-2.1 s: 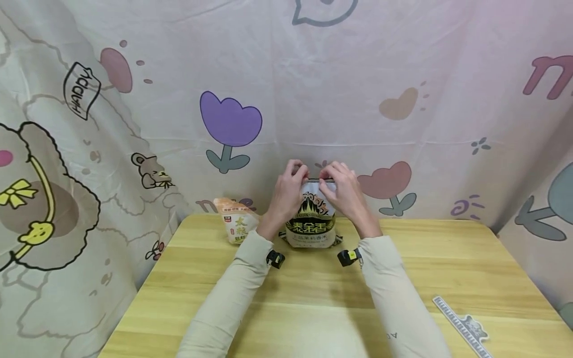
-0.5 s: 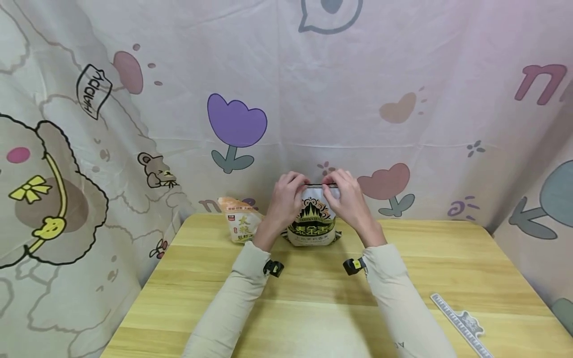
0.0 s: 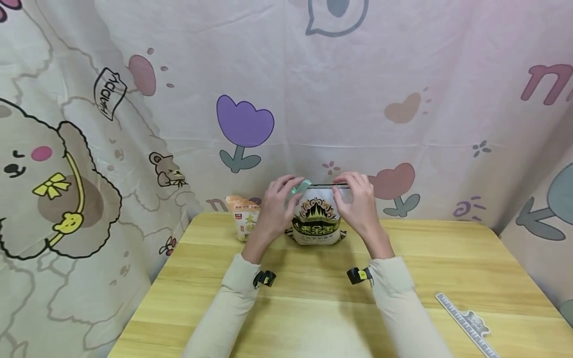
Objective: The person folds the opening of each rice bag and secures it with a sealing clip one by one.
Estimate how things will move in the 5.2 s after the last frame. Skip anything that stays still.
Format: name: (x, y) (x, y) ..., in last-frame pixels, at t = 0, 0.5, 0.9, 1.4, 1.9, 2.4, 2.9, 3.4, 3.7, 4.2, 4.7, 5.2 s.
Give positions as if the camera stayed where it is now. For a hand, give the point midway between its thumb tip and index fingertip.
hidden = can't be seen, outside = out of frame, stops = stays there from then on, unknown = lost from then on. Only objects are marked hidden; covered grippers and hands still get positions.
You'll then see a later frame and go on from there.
small orange and white rice bag: (245, 219) (245, 219) (245, 219) (247, 220) (244, 220) (240, 220) (242, 227) (265, 248) (284, 253) (313, 258) (338, 259) (337, 258)
left hand: (296, 187) (257, 195) (232, 197) (226, 196) (229, 198) (230, 205) (233, 213) (255, 227) (272, 232) (302, 236) (325, 235) (325, 236)
right hand: (328, 186) (303, 200) (273, 208) (252, 206) (243, 207) (237, 208) (241, 216) (263, 229) (281, 235) (311, 240) (334, 240) (338, 243)

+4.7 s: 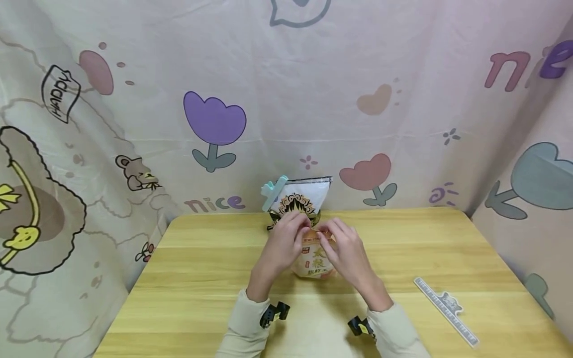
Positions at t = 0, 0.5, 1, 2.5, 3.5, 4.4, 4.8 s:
right hand: (312, 236) (316, 239) (321, 244) (311, 241) (328, 251) (313, 243) (317, 246)

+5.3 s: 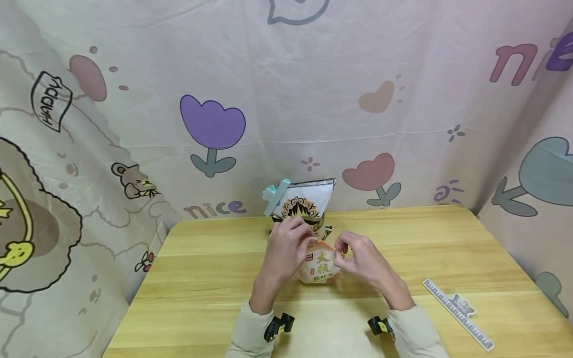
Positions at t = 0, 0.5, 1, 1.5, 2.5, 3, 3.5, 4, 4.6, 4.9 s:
right hand: (334, 257) (337, 256) (339, 257) (340, 258) (351, 254) (369, 254) (379, 257) (387, 262) (397, 268) (403, 269)

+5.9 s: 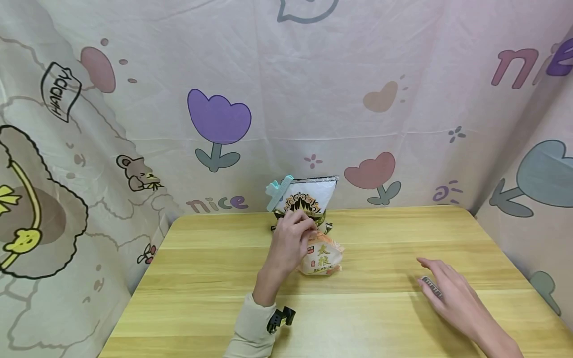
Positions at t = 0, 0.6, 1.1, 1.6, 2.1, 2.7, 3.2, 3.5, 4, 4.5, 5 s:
long white sealing clip: (432, 287) (432, 287) (432, 287) (432, 287) (432, 287) (449, 301) (451, 303) (453, 310) (453, 304) (454, 298) (453, 297)
right hand: (416, 273) (426, 279) (433, 287) (440, 292) (443, 296) (445, 299) (447, 301) (450, 302) (452, 301) stops

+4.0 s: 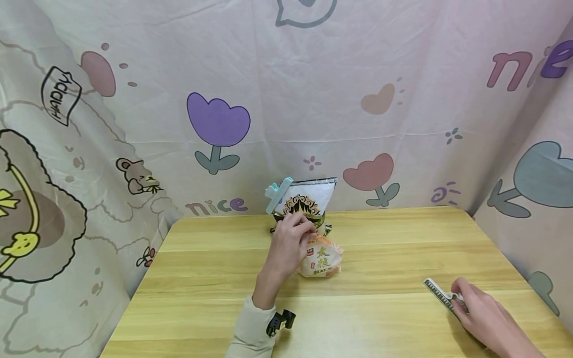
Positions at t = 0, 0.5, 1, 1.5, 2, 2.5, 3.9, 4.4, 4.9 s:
long white sealing clip: (451, 303) (452, 298) (451, 297) (449, 295) (446, 291) (442, 285) (418, 268) (411, 263) (405, 260)
right hand: (451, 301) (453, 299) (451, 298) (450, 297) (447, 295) (441, 288) (420, 270) (413, 265) (406, 263)

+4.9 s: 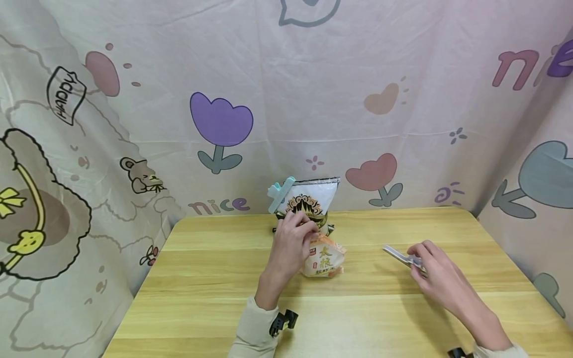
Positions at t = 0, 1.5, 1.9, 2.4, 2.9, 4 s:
long white sealing clip: (408, 261) (384, 250) (378, 247) (370, 245) (363, 242) (341, 241)
right hand: (409, 263) (385, 254) (379, 250) (373, 246) (365, 241) (346, 239)

